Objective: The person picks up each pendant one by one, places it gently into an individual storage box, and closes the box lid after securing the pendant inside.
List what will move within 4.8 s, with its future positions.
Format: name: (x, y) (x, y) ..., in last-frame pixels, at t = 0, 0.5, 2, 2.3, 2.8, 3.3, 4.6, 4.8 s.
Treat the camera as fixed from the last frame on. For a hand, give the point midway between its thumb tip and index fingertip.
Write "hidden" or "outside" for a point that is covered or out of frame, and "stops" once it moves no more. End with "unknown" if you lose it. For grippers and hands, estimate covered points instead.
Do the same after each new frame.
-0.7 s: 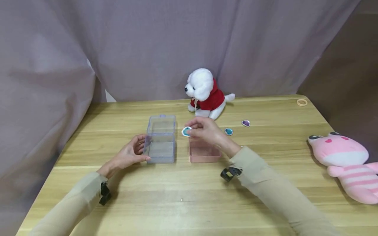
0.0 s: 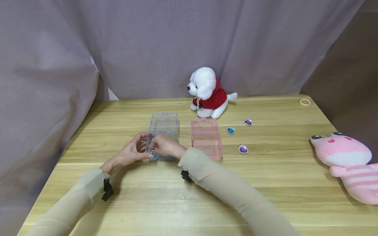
blue heart pendant: (231, 130) (231, 130) (231, 130) (231, 130) (232, 126) (195, 119) (153, 142) (152, 143)
right hand: (161, 151) (161, 152) (237, 129) (238, 130) (238, 124) (202, 118) (161, 140) (161, 140)

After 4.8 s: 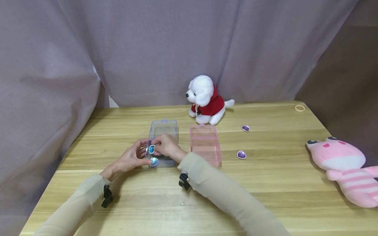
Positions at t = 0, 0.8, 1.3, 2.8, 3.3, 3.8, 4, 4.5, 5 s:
purple heart pendant: (246, 128) (246, 128) (246, 128) (246, 128) (246, 128) (246, 128) (245, 128) (237, 126) (206, 141)
left hand: (158, 150) (158, 151) (158, 151) (200, 150) (202, 150) stops
right hand: (160, 146) (160, 148) (162, 148) (257, 126) (253, 126) (251, 127) (252, 128) (244, 126) (212, 139)

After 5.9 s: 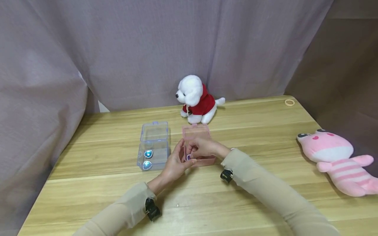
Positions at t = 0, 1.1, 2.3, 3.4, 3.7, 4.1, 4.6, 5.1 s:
purple heart pendant: (234, 152) (234, 152) (234, 152) (221, 135) (207, 136) (194, 142) (190, 146) (189, 148)
right hand: (198, 156) (210, 139) (238, 150) (226, 134) (214, 133) (201, 140) (196, 144) (196, 147)

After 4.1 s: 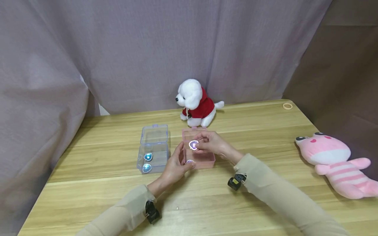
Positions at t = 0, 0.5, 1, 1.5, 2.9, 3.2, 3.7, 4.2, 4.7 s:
purple heart pendant: (194, 145) (190, 149) stops
right hand: (201, 143) (195, 147) (196, 149) (197, 152) (214, 130) (215, 133) (214, 133) (214, 131) (217, 133)

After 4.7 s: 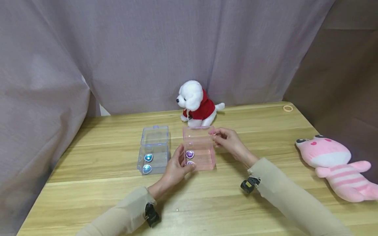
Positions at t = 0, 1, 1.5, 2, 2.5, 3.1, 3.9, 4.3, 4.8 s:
right hand: (218, 135) (219, 148) (219, 149) stops

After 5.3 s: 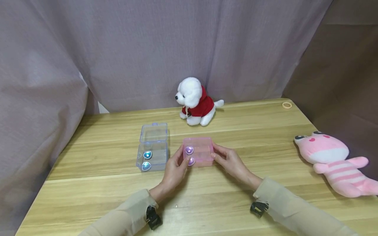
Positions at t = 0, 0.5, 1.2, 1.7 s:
left hand: (193, 150) (195, 148) (144, 149) (150, 157)
right hand: (218, 149) (219, 146) (189, 124) (177, 125)

